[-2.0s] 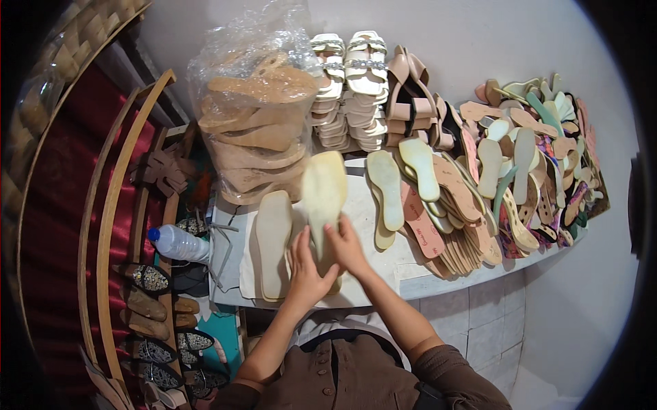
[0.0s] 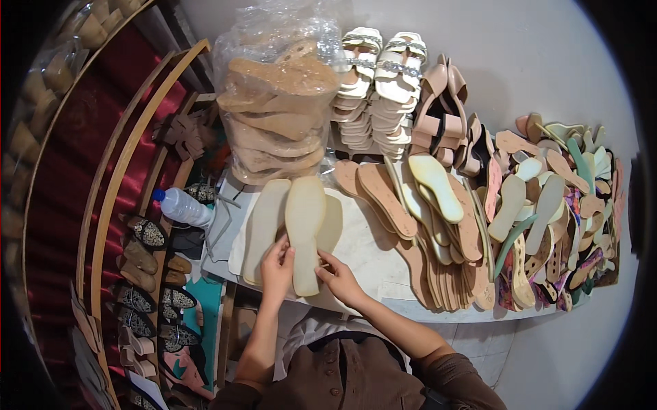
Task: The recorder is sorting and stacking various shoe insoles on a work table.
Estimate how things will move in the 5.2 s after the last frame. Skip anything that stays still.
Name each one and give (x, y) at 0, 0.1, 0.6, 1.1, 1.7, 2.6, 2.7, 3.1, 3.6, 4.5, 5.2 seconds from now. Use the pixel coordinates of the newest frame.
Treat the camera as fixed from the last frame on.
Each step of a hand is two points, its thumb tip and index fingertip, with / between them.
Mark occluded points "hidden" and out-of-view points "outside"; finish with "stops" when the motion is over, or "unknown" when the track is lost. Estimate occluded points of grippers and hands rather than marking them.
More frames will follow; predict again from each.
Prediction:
cream insole: (305, 234) (281, 226) (267, 225) stops
pink insole: (437, 245) (437, 245) (437, 245) (437, 245) (437, 245) (440, 203) (449, 200) (461, 195) (400, 198) (425, 215) (425, 215)
white insole with yellow edge: (436, 187) (436, 187) (436, 187) (436, 187) (469, 196) (484, 191) (493, 188) (492, 169) (499, 192) (459, 185) (486, 194)
left hand: (292, 249)/(288, 236) (267, 240)/(263, 229) (252, 236)/(251, 229) (329, 251)/(328, 235) (434, 258)/(436, 242) (453, 249)/(455, 225) (452, 242)/(452, 216) (456, 231)/(443, 212) (405, 234)/(402, 228) (472, 220)/(466, 191) (487, 207)/(483, 190)
right hand: (316, 271)/(316, 253) (291, 261)/(294, 241) (269, 260)/(277, 240) (365, 268)/(367, 256) (492, 233)/(495, 223) (484, 241)/(488, 230) (498, 227)/(500, 218) (524, 172)/(519, 165) (478, 211)/(483, 193) (477, 184)/(482, 186) (523, 185)/(529, 167)

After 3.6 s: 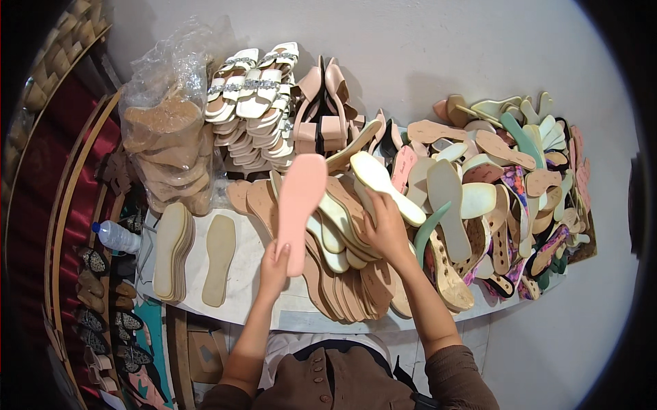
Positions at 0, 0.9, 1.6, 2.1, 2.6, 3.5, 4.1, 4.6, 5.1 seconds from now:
pink insole: (300, 210) (314, 225) stops
olive-grey insole: hidden hidden (440, 137) (290, 225) (220, 261) (221, 252) stops
white insole with yellow edge: (387, 189) (364, 188) (379, 193) stops
peach-tan insole: (263, 207) (263, 207) (263, 207) (263, 207) (263, 207) (263, 207) (263, 207) (257, 215) (283, 217)
left hand: (289, 246)/(290, 240) (361, 223)/(349, 193) (375, 207)/(371, 189) (258, 263)/(265, 255) (210, 278)/(209, 271) (219, 282)/(219, 269) (229, 280)/(224, 259) (269, 263)/(265, 240) (285, 268)/(281, 242)
right hand: (366, 213)/(370, 193) (384, 184)/(394, 184) (426, 174)/(435, 153) (292, 259)/(298, 228) (233, 290)/(239, 266) (224, 297)/(245, 278) (293, 270)/(309, 256) (301, 256)/(307, 249) (309, 280)/(313, 269)

